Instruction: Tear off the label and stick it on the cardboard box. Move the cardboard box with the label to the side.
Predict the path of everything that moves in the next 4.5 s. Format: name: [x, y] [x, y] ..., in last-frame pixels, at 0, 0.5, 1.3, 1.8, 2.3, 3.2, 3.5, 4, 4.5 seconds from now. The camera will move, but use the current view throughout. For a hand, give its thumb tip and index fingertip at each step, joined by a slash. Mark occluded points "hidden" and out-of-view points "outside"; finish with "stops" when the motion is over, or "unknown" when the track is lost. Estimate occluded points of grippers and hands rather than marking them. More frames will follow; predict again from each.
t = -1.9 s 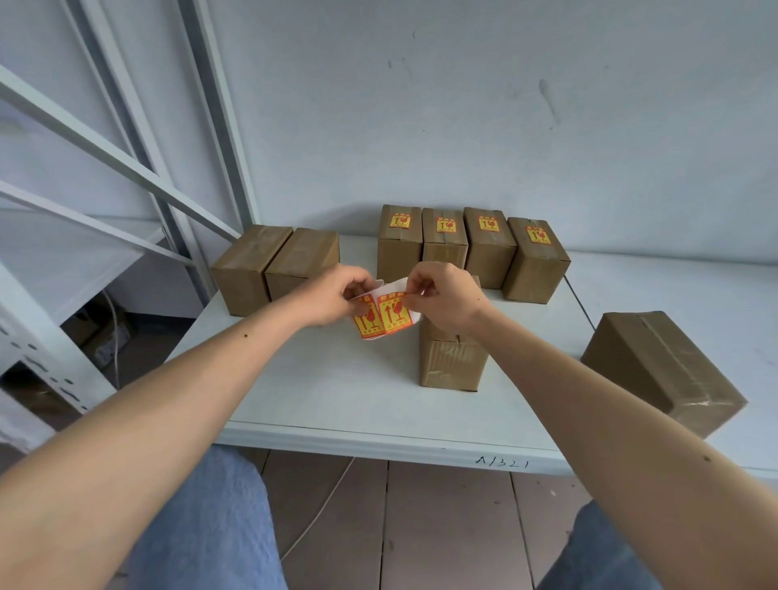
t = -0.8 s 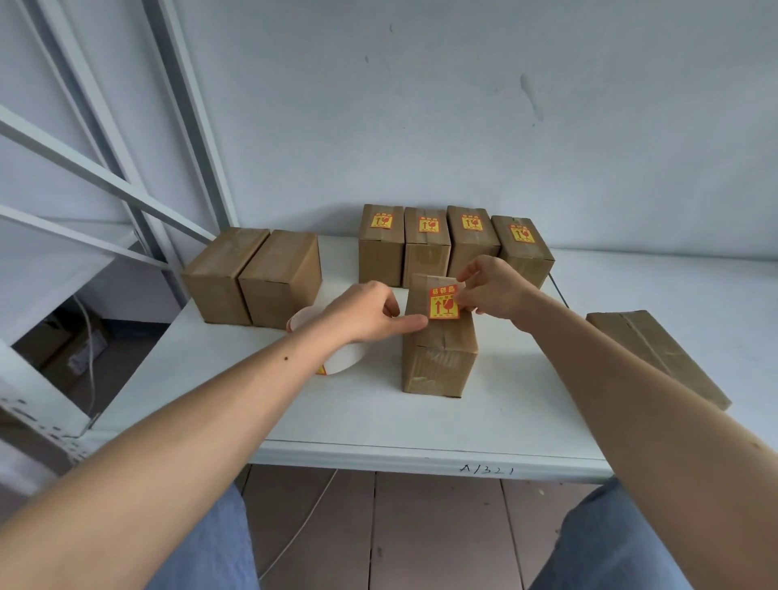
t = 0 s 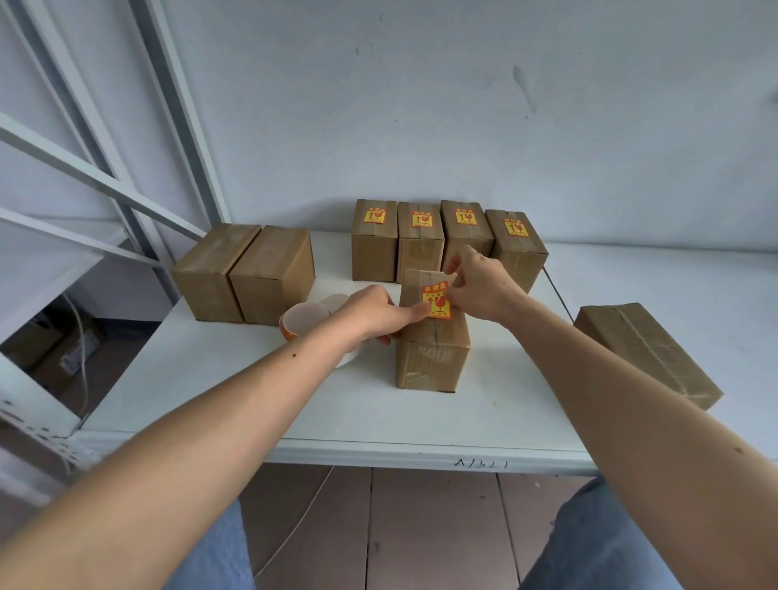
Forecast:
brown cardboard box: [433, 336] [433, 336] [433, 336] [451, 337] [528, 327] [571, 278] stops
brown cardboard box: [647, 352] [647, 352] [647, 352] [647, 352] [647, 352] [647, 352] [672, 373] [612, 401] [417, 339]
red and yellow label: [435, 300] [436, 307] [433, 301] [453, 307] [532, 301] [578, 258] stops
left hand: [435, 301]/[404, 319] [431, 307]/[404, 323] [440, 311]/[414, 334] [440, 374]/[425, 348] [490, 342]/[498, 331] [556, 312]/[540, 282] [590, 375]/[571, 338] [541, 418]/[530, 375] [411, 370]/[395, 330]
right hand: [445, 287]/[448, 270] [427, 288]/[458, 262] [439, 303]/[460, 293] [468, 371]/[471, 314] [530, 353]/[556, 331] [591, 302]/[593, 290] [627, 294]/[641, 302] [588, 330]/[587, 336] [437, 292]/[438, 277]

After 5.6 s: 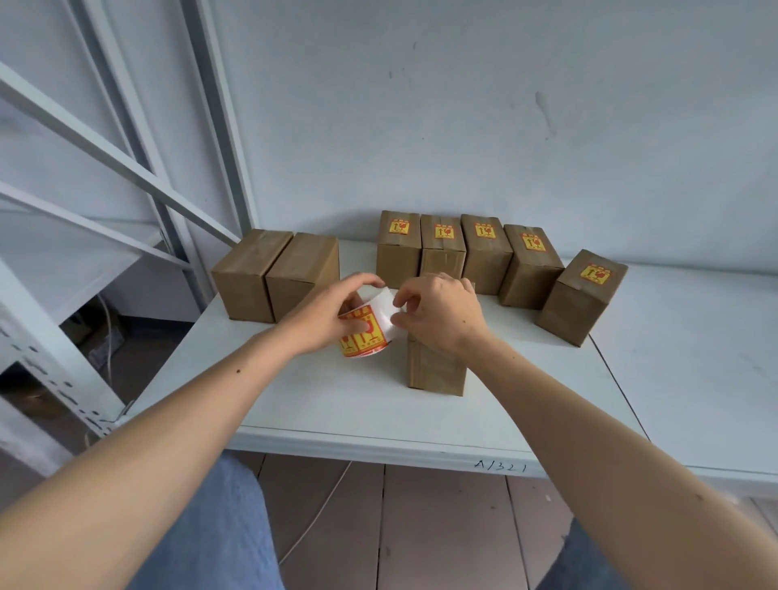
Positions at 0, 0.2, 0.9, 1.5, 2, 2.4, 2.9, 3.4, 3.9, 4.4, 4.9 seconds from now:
roll of red and yellow labels: [365, 328] [372, 325] [355, 324] [356, 342] stops
brown cardboard box: [436, 361] [436, 361] [436, 361] [436, 361] [436, 361] [436, 361] [436, 361] [436, 361] [537, 320] [533, 305] [536, 299]
brown cardboard box: [248, 275] [248, 275] [248, 275] [248, 275] [248, 275] [248, 275] [248, 275] [248, 275] [248, 275] [248, 275] [258, 297]
red and yellow label: hidden [383, 328] [443, 278] [445, 299] [451, 302] [457, 305] [453, 309] [458, 308] [527, 298] [536, 281] [536, 280]
left hand: [368, 325]/[383, 287] [381, 318]/[391, 287] [368, 322]/[364, 296] [432, 315]/[423, 280] [449, 330]/[430, 291] [453, 306]/[419, 298] [449, 310]/[431, 314] [452, 311]/[434, 325] [509, 299]/[502, 315] [490, 296]/[481, 278] [297, 297]/[281, 240]
right hand: [396, 310]/[396, 299] [383, 302]/[383, 296] [455, 273]/[453, 274] [449, 294]/[455, 296] [452, 296]/[460, 296] [450, 295]/[464, 289] [449, 282]/[479, 282] [462, 323]/[478, 292] [522, 348]/[531, 296] [534, 326]/[545, 282] [335, 297]/[357, 257]

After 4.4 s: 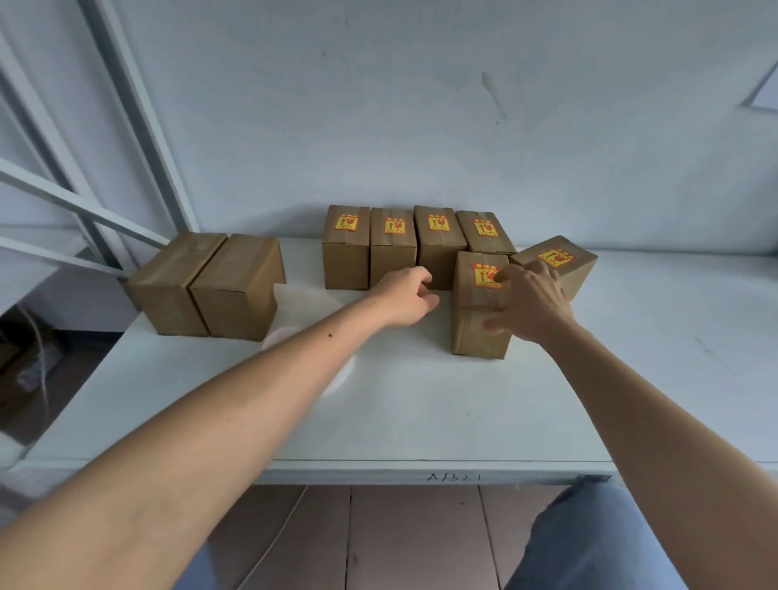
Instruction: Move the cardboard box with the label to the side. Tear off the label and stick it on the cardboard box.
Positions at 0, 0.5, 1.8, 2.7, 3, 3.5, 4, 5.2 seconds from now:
roll of red and yellow labels: [284, 341] [284, 341] [284, 341] [284, 341] [284, 341] [284, 341] [262, 387] [252, 376]
brown cardboard box: [238, 285] [238, 285] [297, 203] [403, 271] [399, 317] [405, 328] [417, 350] [417, 350]
brown cardboard box: [171, 283] [180, 308] [240, 203] [348, 279] [346, 312] [353, 304] [348, 291] [348, 291]
left hand: [438, 296]/[430, 276] [227, 308]/[207, 245] [278, 254]/[232, 167] [377, 325]/[339, 252] [369, 348]/[344, 283] [366, 336]/[339, 292] [303, 335]/[299, 320] [266, 358]/[280, 344]
right hand: [486, 325]/[497, 277] [267, 307]/[294, 260] [300, 240]/[329, 175] [399, 308]/[426, 234] [394, 344]/[422, 286] [392, 353]/[401, 296] [341, 340]/[360, 300] [296, 356]/[308, 339]

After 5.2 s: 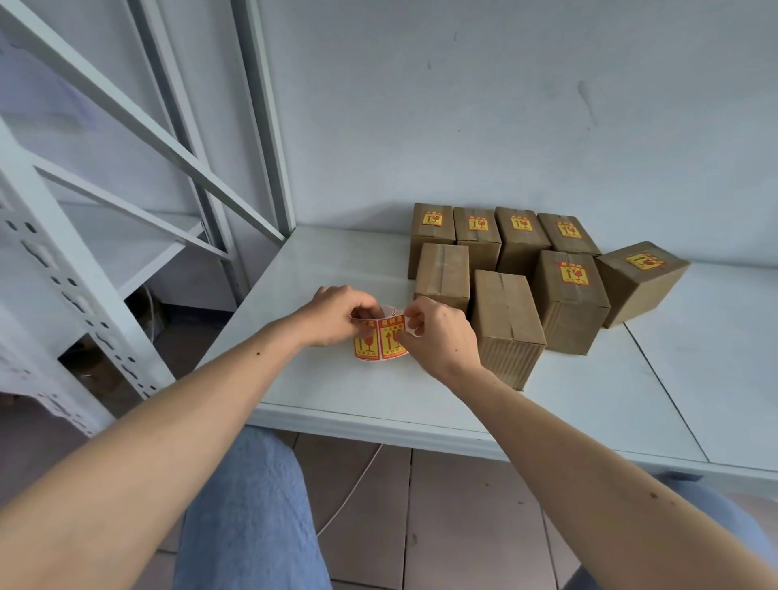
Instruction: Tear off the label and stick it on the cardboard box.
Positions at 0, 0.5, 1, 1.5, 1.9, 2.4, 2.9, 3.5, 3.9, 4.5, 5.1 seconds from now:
roll of red and yellow labels: [374, 337] [383, 332] [388, 332] [375, 337] [387, 341] [402, 319] stops
brown cardboard box: [507, 328] [507, 328] [507, 328] [507, 328] [507, 328] [507, 328] [507, 328] [507, 328] [507, 328] [507, 328] [507, 299]
red and yellow label: [393, 337] [397, 337] [401, 341] [404, 333] [489, 281] [514, 295] [511, 300] [514, 301] [511, 305] [514, 305] [512, 272]
left hand: [371, 329]/[382, 319] [379, 332]/[390, 326] [382, 335]/[392, 331] [371, 326]/[384, 320] [394, 353]/[384, 325] [514, 315]/[476, 310] [513, 321]/[476, 318] [521, 310]/[472, 321] [518, 311]/[473, 323] [509, 309]/[476, 325] [434, 290]/[416, 296]
right hand: [398, 330]/[408, 316] [397, 333]/[408, 316] [392, 338]/[405, 322] [410, 332]/[414, 329] [496, 280]/[503, 268] [519, 289]/[525, 279] [515, 293]/[520, 278] [508, 299]/[519, 276] [503, 276]/[526, 274] [518, 294]/[532, 285] [495, 302]/[506, 286]

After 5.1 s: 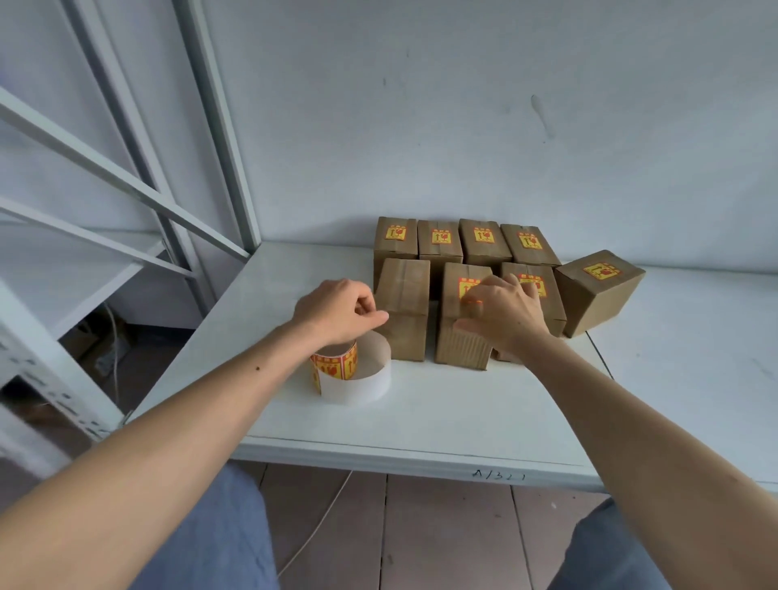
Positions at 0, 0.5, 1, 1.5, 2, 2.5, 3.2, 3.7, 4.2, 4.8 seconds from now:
roll of red and yellow labels: [339, 362] [322, 361] [316, 367] [318, 367] [304, 367] [297, 360] [287, 339] stops
red and yellow label: hidden hidden [339, 368] [344, 365] [332, 360] [407, 290] [407, 275] [408, 280] stops
left hand: [390, 310]/[373, 316] [318, 394]/[329, 361] [328, 358]/[336, 345] [333, 357]/[335, 347] [320, 353]/[317, 339] [301, 336]/[302, 325] [388, 281]/[368, 278] [406, 286]/[381, 286] stops
right hand: [454, 319]/[465, 301] [346, 383]/[347, 361] [355, 355]/[357, 348] [342, 358]/[355, 341] [338, 351]/[353, 346] [413, 286]/[423, 274] [408, 274]/[416, 258] [406, 278]/[413, 259] [411, 280]/[423, 258] [409, 270]/[435, 256]

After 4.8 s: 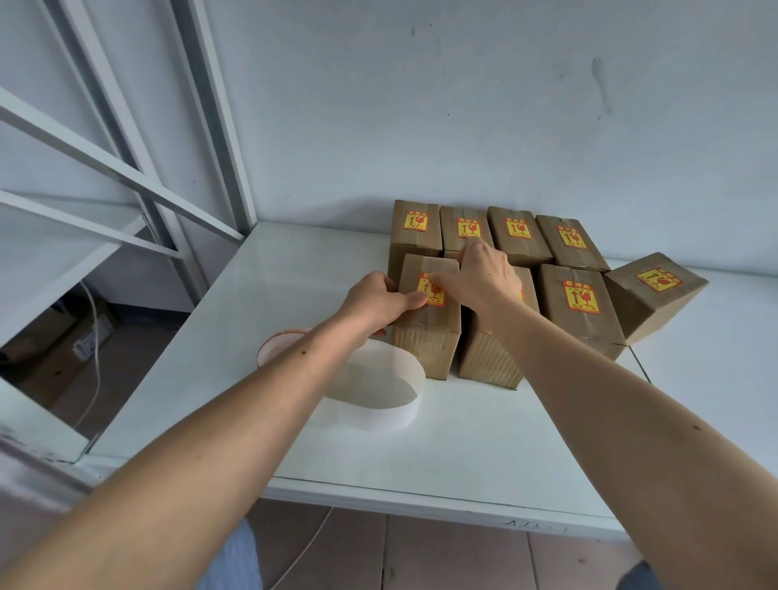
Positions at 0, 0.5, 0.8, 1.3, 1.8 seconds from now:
right hand: [433, 271]/[465, 254] [428, 267]/[462, 259] [427, 287]/[453, 275] [443, 270]/[457, 267] [455, 264]/[458, 269]

